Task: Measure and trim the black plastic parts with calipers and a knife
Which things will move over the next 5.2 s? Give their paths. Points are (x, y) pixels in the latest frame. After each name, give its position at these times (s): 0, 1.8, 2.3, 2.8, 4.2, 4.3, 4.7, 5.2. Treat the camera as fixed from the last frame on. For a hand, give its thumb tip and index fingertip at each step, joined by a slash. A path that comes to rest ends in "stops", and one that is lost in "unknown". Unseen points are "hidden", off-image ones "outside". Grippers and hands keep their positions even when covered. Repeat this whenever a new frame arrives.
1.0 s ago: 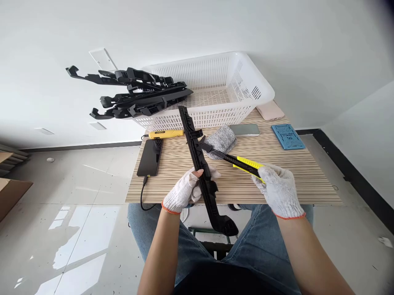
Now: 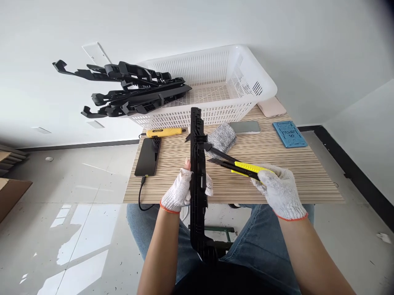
yellow and black utility knife: (244, 169) (235, 175) (234, 175) (231, 177) (237, 171) (231, 179) (234, 168) (237, 163)
right hand: (249, 170)/(251, 170) (240, 177)/(241, 172) (239, 175)/(238, 174) (237, 178)/(237, 177) (240, 175)/(239, 174) (238, 176)/(237, 175) (239, 171)/(239, 172) (244, 165)/(247, 168)

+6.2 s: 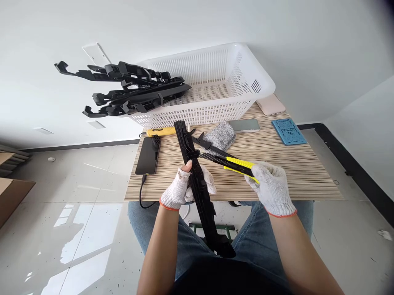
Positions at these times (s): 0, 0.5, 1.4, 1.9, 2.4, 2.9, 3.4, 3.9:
yellow and black utility knife: (236, 165) (226, 178) (232, 176) (233, 178) (233, 176) (236, 172) (234, 173) (232, 176)
right hand: (245, 166)/(247, 166) (233, 176)/(232, 175) (240, 173)/(240, 173) (240, 176)/(241, 173) (241, 174)/(240, 173) (244, 172)/(244, 171) (241, 174)/(241, 173) (241, 173)/(239, 171)

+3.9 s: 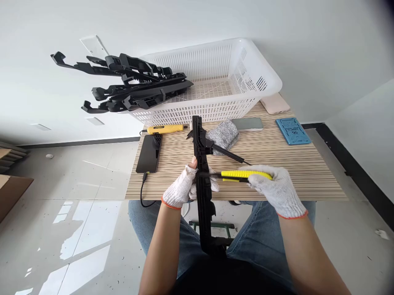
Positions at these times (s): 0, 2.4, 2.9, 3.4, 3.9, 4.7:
yellow and black utility knife: (235, 175) (237, 175) (233, 179) (231, 176) (232, 168) (231, 170)
right hand: (245, 172)/(243, 171) (245, 176)/(243, 174) (241, 179)/(238, 178) (239, 176)/(235, 177) (239, 169)/(232, 169) (239, 169)/(230, 169)

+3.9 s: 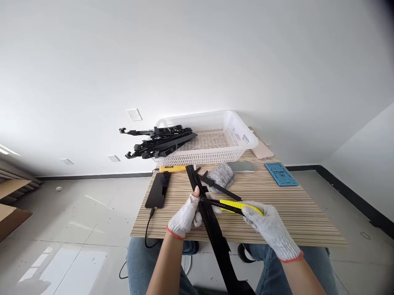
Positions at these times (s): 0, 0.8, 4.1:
long black plastic part: (213, 229) hidden (201, 232)
yellow and black utility knife: (233, 206) (232, 207) (245, 191)
right hand: (237, 206)/(234, 208) (238, 206)/(233, 208) (250, 198)/(251, 197)

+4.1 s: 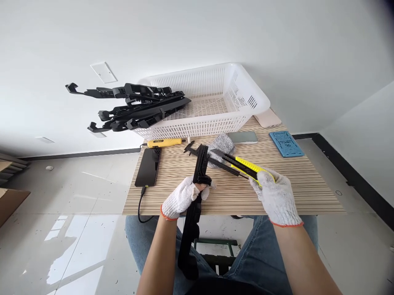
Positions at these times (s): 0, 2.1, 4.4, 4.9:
yellow and black utility knife: (244, 166) (238, 176) hidden (240, 180)
right hand: (250, 173)/(250, 171) (244, 178)/(245, 175) unknown

